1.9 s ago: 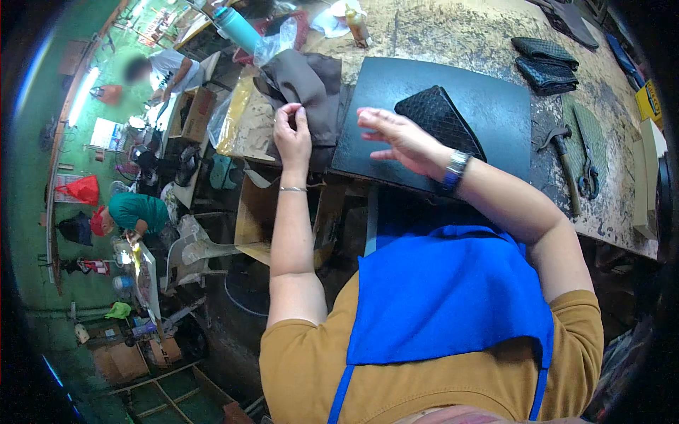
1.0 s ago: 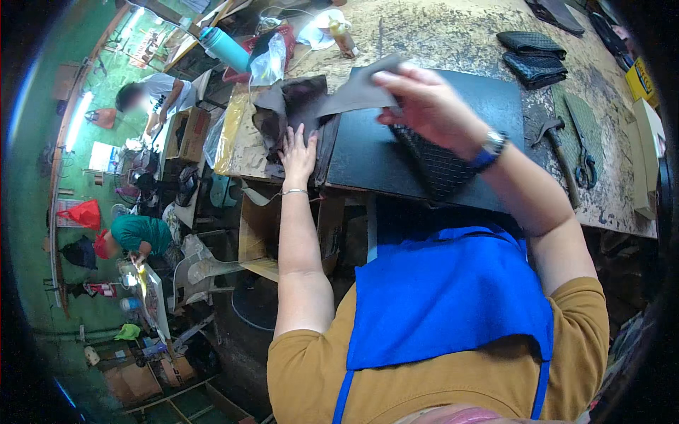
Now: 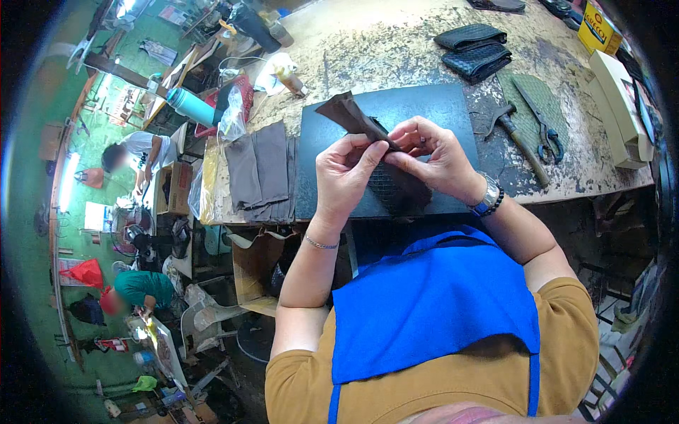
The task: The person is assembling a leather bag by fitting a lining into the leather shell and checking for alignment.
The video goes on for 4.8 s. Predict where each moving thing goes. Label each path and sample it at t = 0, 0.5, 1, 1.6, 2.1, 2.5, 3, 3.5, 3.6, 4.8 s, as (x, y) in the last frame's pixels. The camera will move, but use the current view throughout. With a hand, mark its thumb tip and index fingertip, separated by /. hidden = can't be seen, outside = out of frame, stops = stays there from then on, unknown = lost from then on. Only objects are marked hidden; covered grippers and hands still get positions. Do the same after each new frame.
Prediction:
black woven leather pouch: (388, 191) (388, 191) (388, 191) (388, 191) (388, 191) (388, 191) (390, 170) (387, 157) (381, 158) (396, 176)
gray-brown fabric lining: (366, 127) (393, 145) (409, 125) (392, 73) (401, 91) (390, 107) (434, 108) (399, 94) (378, 99) (382, 140)
left hand: (382, 148)/(381, 141) (377, 142)/(377, 145) (406, 141)/(397, 143) (383, 102)/(385, 90) (380, 119)/(392, 109) (349, 116)/(355, 111) (382, 113)/(353, 105) (342, 139)/(343, 120) (341, 141)/(340, 117) (355, 139)/(350, 120)
right hand: (392, 157)/(389, 137) (416, 153)/(405, 144) (426, 122)/(417, 100) (417, 98)/(402, 61) (430, 96)/(415, 57) (452, 109)/(432, 95) (468, 80)/(438, 81) (399, 76)/(393, 54) (381, 94)/(373, 73) (408, 161)/(397, 151)

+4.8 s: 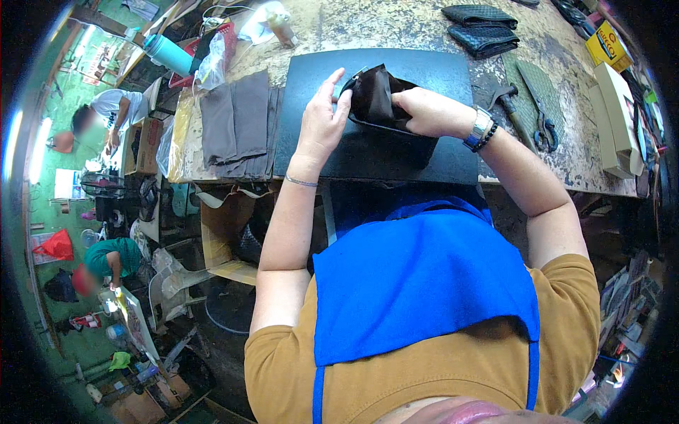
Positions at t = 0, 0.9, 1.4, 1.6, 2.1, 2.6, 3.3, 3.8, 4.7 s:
black woven leather pouch: (390, 136) (404, 96) stops
gray-brown fabric lining: (377, 98) (385, 47) (381, 129) (392, 142) (372, 156) (360, 162) (347, 159) (336, 156) (332, 148)
left hand: (348, 93)/(344, 72) (334, 51)/(325, 42) (330, 133)/(322, 125) (338, 158)/(330, 149) (347, 141)/(344, 138) (327, 133)/(326, 126) (300, 117)/(295, 119) (310, 112)/(305, 102) (296, 103)/(295, 92)
right hand: (403, 123)/(391, 111) (445, 64)/(439, 55) (439, 116)/(433, 112) (441, 140)/(439, 134) (398, 125)/(384, 119) (383, 150)/(377, 154) (392, 157)/(386, 143) (386, 160)/(380, 151) (397, 160)/(390, 147)

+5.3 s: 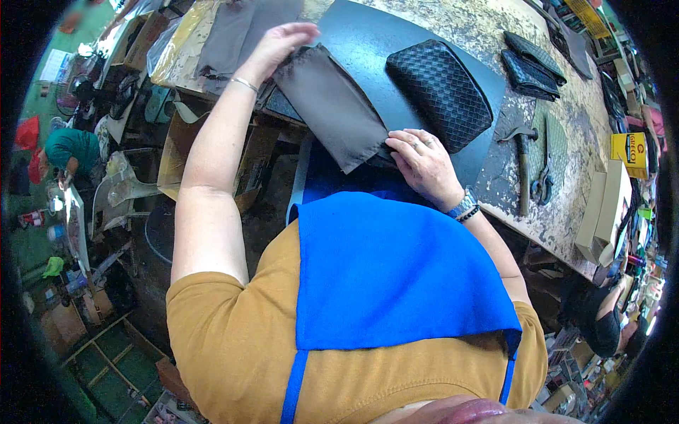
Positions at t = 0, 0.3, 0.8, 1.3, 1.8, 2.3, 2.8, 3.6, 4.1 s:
gray-brown fabric lining: (332, 106) (351, 123) (354, 125) (353, 126) (352, 127) (350, 122) (354, 120) (372, 114) (415, 87)
left hand: (310, 34)/(316, 27) (352, 83)/(347, 45) (350, 105)/(355, 68) (351, 108)/(360, 77) (354, 115)/(366, 84) (352, 119)/(366, 86) (345, 146)/(356, 98) (351, 83)/(366, 80) (426, 119)/(413, 91)
right hand: (396, 155)/(389, 140) (400, 156)/(396, 139) (399, 158)/(395, 142) (379, 146)/(390, 121) (371, 133)/(381, 117) (363, 139)/(372, 107) (390, 154)/(399, 112) (400, 145)/(392, 129) (422, 117)/(408, 106)

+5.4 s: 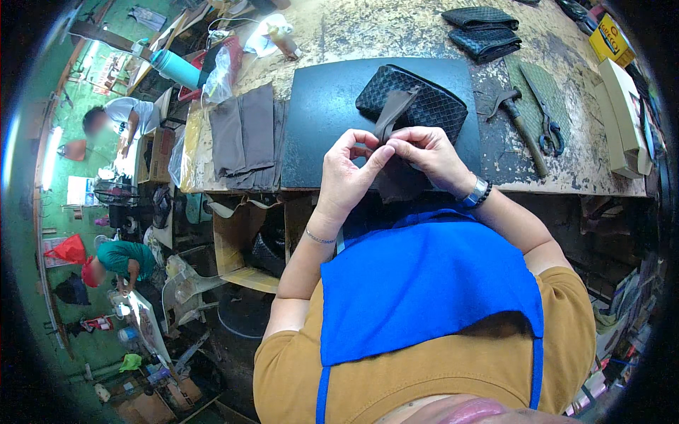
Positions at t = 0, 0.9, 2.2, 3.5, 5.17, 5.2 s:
black woven leather pouch: (419, 103) (419, 103) (421, 99) (394, 149) (424, 151) (424, 151)
gray-brown fabric lining: (397, 140) (368, 123) (458, 20) (444, 56) outside outside
left hand: (390, 150)/(377, 145) (374, 92)/(363, 98) (385, 98)/(389, 91) (360, 140)/(350, 117) (274, 135)/(267, 135) (270, 135)/(265, 136)
right hand: (393, 143)/(386, 144) (436, 133)/(433, 120) outside (424, 36)/(416, 33) (435, 124)/(433, 112) (435, 123)/(432, 112)

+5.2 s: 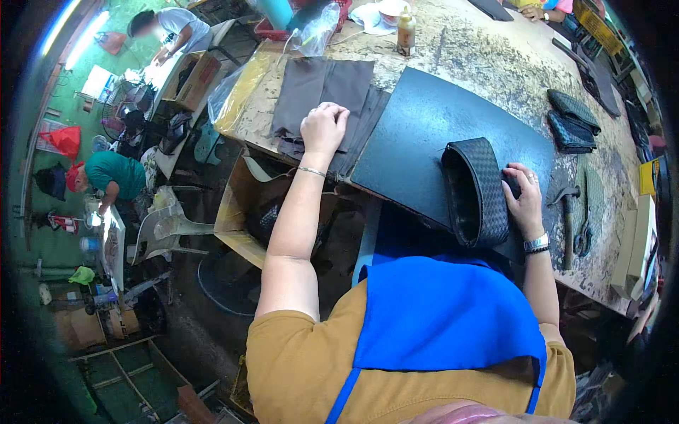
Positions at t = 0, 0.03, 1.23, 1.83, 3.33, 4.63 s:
gray-brown fabric lining: (348, 90) (349, 90) (357, 119) (472, 134) (599, 160) (500, 160)
left hand: (352, 113)/(343, 109) (349, 111)/(341, 109) (324, 99)/(322, 89) (458, 108)/(466, 108) (485, 166)/(514, 153) (494, 153)/(486, 147)
right hand: (507, 183)/(509, 171) (506, 181)/(509, 171) (371, 86)/(374, 89) (496, 115)/(501, 83) (618, 166)/(616, 152) (495, 185)/(503, 173)

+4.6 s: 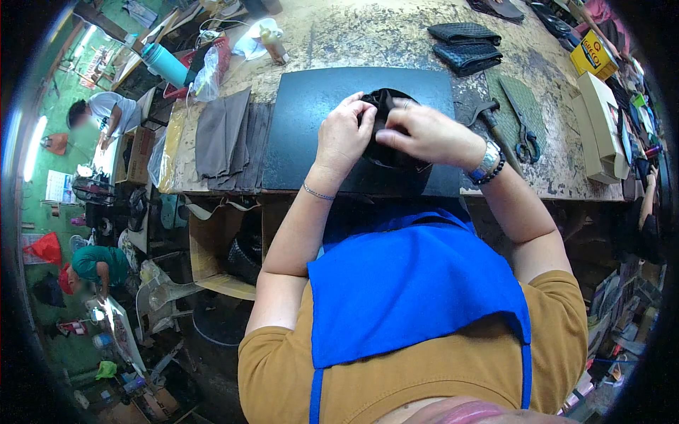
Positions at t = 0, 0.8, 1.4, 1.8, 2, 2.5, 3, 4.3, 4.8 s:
black woven leather pouch: (397, 146) (397, 139) (395, 147) (395, 147) (395, 148) (396, 149) (396, 150) (383, 157) (385, 158)
gray-brown fabric lining: (384, 114) (400, 135) (398, 137) (398, 137) (398, 137) (398, 137) (399, 140) (387, 156) (387, 154)
left hand: (377, 111)/(370, 110) (378, 112)/(372, 108) (374, 118)/(371, 121) (375, 122)/(370, 125) (375, 118)/(370, 123) (372, 113)/(365, 120) (379, 114)/(375, 110) (387, 118)/(385, 113) (371, 124)/(364, 116)
right hand: (381, 139)/(392, 125) (401, 103)/(405, 100) (396, 113)/(403, 113) (398, 111)/(405, 110) (397, 112)/(405, 110) (393, 108)/(401, 105) (393, 110)/(401, 108) (399, 119)/(402, 115) (393, 118)/(384, 108)

